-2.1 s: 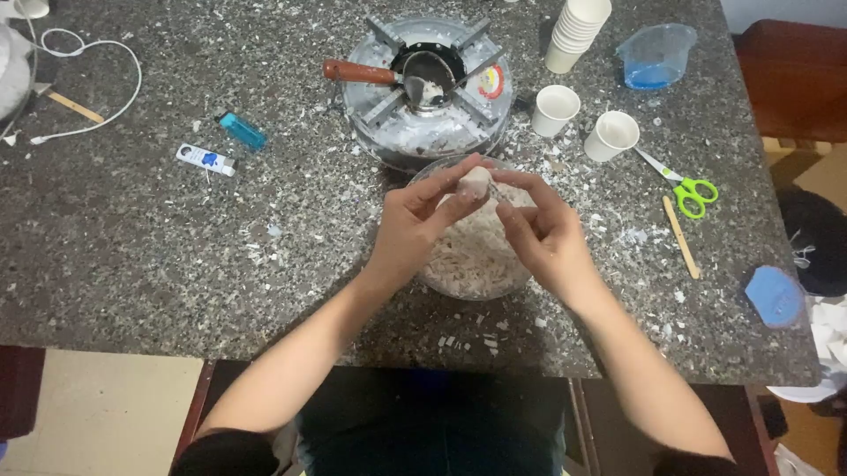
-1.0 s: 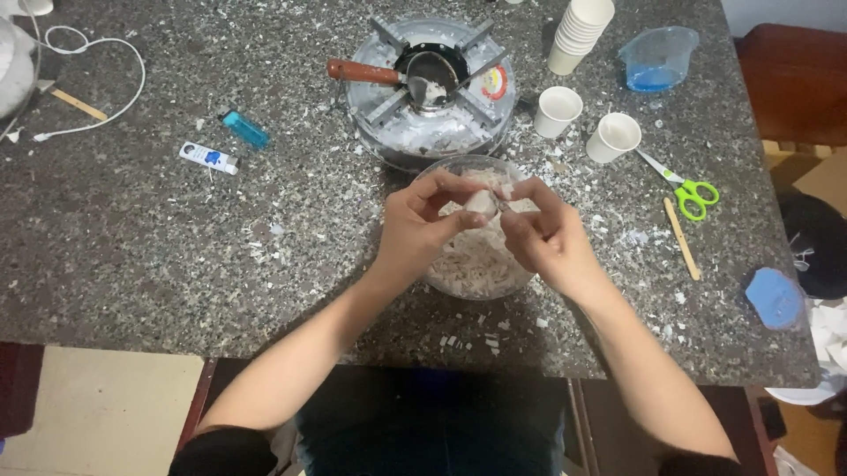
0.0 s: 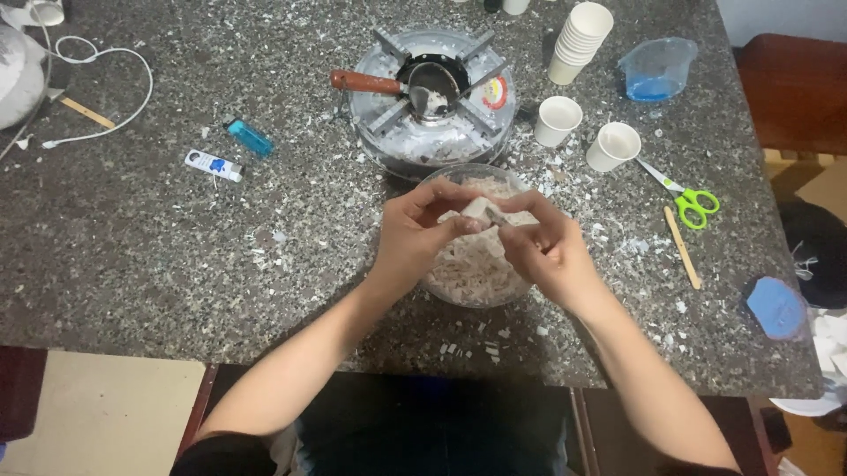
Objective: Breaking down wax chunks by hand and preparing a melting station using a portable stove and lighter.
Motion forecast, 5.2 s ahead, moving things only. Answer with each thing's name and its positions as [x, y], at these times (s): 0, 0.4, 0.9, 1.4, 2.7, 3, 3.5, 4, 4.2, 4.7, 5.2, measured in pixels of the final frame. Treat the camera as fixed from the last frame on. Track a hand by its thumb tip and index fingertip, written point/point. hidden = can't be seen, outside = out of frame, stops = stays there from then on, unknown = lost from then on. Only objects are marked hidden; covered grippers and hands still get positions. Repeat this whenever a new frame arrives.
small metal blade: [495, 217] [489, 230] [492, 222] [505, 209] [489, 230] [501, 215] [497, 221] [489, 233] [489, 230] [490, 226] [490, 221]
right hand: [509, 232]/[496, 213] [498, 239]/[488, 209] [506, 228]/[490, 207] [514, 222]/[496, 200] [503, 241]/[491, 208] [507, 225]/[489, 202] [505, 229]/[488, 190] [494, 238]/[480, 187] [498, 241]/[485, 195] [498, 236]/[486, 197] [501, 232]/[490, 202]

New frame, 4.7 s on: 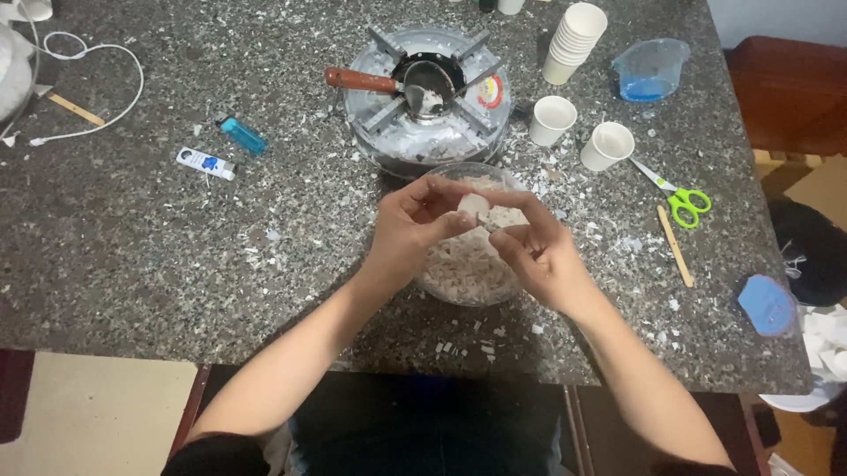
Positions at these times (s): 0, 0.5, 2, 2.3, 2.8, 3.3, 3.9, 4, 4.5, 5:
white wax chunk: [472, 208] [473, 207] [471, 200] [471, 202] [460, 190] [468, 184] [472, 195] [475, 191] [470, 201] [474, 203]
small metal blade: [486, 225] [485, 220] [486, 208] [487, 210] [488, 207] [503, 197] [486, 211] [489, 209] stops
left hand: [483, 221]/[475, 190] [483, 223]/[475, 190] [478, 221]/[461, 194] [476, 223]/[459, 201] [464, 197]/[461, 179] [461, 198]/[464, 174] [471, 209]/[455, 187] [474, 208]/[468, 175] [480, 214]/[475, 186] [482, 216]/[482, 190]
right hand: [493, 234]/[481, 196] [496, 230]/[485, 201] [497, 233]/[487, 198] [498, 231]/[492, 202] [505, 219]/[471, 182] [518, 210]/[493, 173] [497, 215]/[481, 185] [503, 216]/[486, 185] [504, 217]/[486, 193] [496, 219]/[490, 200]

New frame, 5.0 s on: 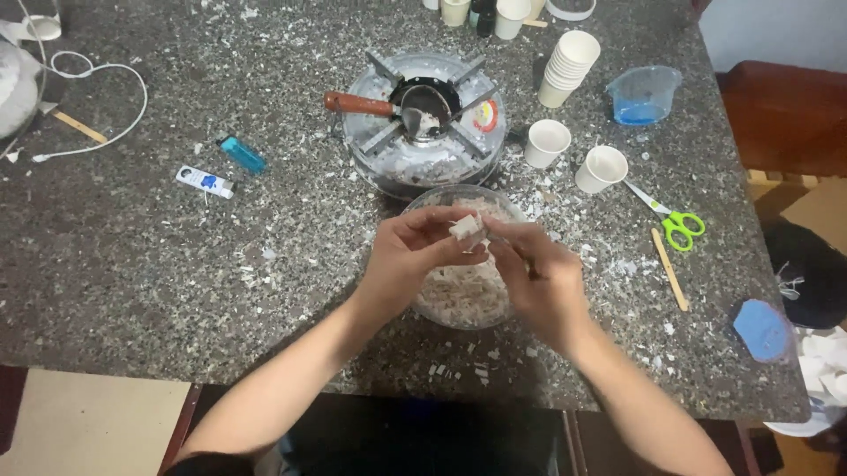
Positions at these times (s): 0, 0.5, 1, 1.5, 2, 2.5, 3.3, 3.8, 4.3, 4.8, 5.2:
white wax chunk: [466, 230] [461, 219] [458, 213] [467, 222] [475, 235] [468, 229] [468, 236] [466, 233] [465, 228] [454, 221] [466, 229]
small metal blade: [487, 238] [489, 236] [487, 239] [484, 242] [487, 245] [477, 251] [478, 245] [476, 252] [484, 239] [491, 239] [475, 243]
left hand: [474, 244]/[474, 217] [464, 232]/[468, 213] [456, 223]/[460, 197] [471, 239]/[462, 208] [474, 249]/[466, 216] [469, 243]/[462, 209] [475, 253]/[464, 225] [471, 248]/[460, 220] [469, 244]/[462, 209] [457, 224]/[468, 200] [460, 244]/[463, 188]
right hand: [488, 245]/[482, 226] [498, 255]/[482, 224] [514, 234]/[495, 198] [491, 252]/[476, 206] [496, 250]/[480, 220] [483, 260]/[470, 212] [488, 255]/[474, 228] [485, 261]/[475, 228] [494, 246]/[479, 223] [500, 244]/[490, 200] [487, 252]/[470, 224]

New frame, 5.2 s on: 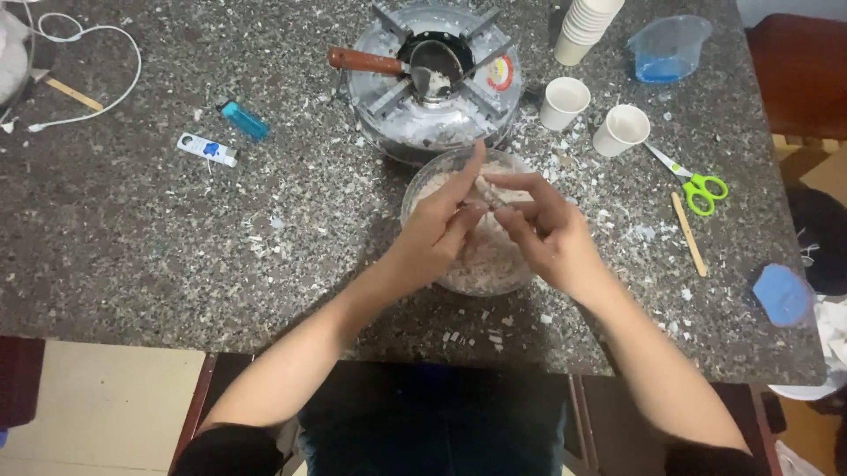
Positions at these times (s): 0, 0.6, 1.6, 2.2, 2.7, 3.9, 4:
left hand: [477, 206]/[480, 145] [488, 209]/[492, 178] [484, 210]/[489, 181] [487, 204]/[485, 175] [484, 195]/[486, 166] [492, 212]/[484, 181] [491, 210]/[483, 181]
right hand: [506, 212]/[488, 183] [509, 218]/[497, 187] [520, 208]/[507, 194] [504, 216]/[493, 184] [506, 206]/[496, 182] [514, 214]/[504, 194] [513, 211]/[506, 193]

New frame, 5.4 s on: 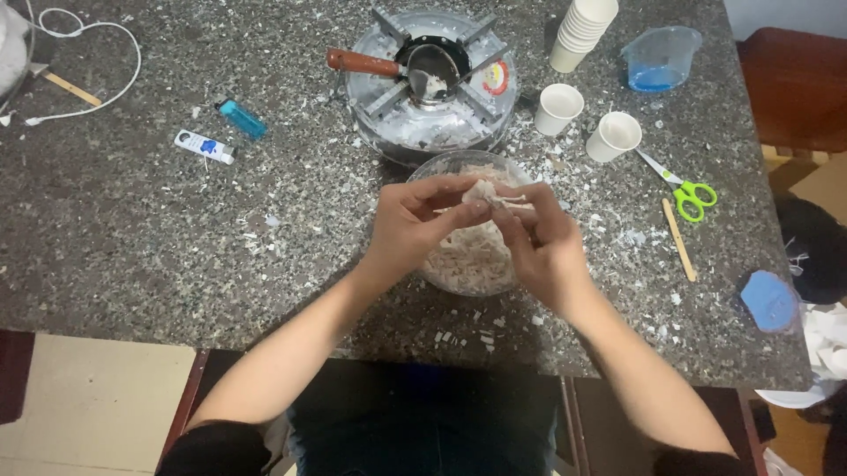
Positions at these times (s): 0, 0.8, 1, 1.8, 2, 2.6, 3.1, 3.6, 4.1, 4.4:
right hand: [500, 215]/[503, 202] [501, 212]/[482, 188] [503, 212]/[489, 193] [505, 208]/[494, 194] [498, 216]/[487, 195] [504, 213]/[494, 202] stops

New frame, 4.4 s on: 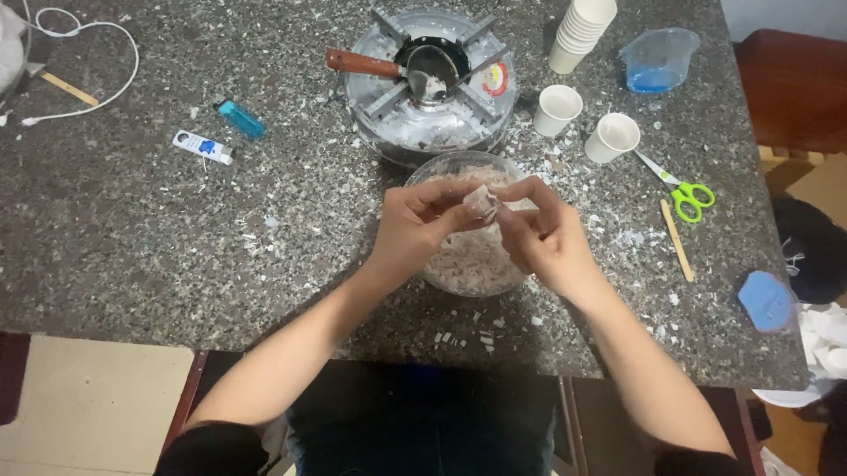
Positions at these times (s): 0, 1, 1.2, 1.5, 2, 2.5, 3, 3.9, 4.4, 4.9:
left hand: [485, 208]/[487, 180] [483, 206]/[488, 181] [482, 209]/[487, 181] [483, 197]/[487, 172] [470, 195]/[486, 165] [481, 208]/[487, 179] [486, 216]/[487, 182] [483, 220]/[484, 190] [481, 209]/[483, 179] [477, 205]/[483, 181]
right hand: [506, 216]/[493, 201] [504, 215]/[488, 199] [503, 216]/[489, 202] [494, 213]/[487, 182] [501, 217]/[498, 192] [510, 212]/[502, 186] [507, 213]/[492, 180] [512, 216]/[496, 192] stops

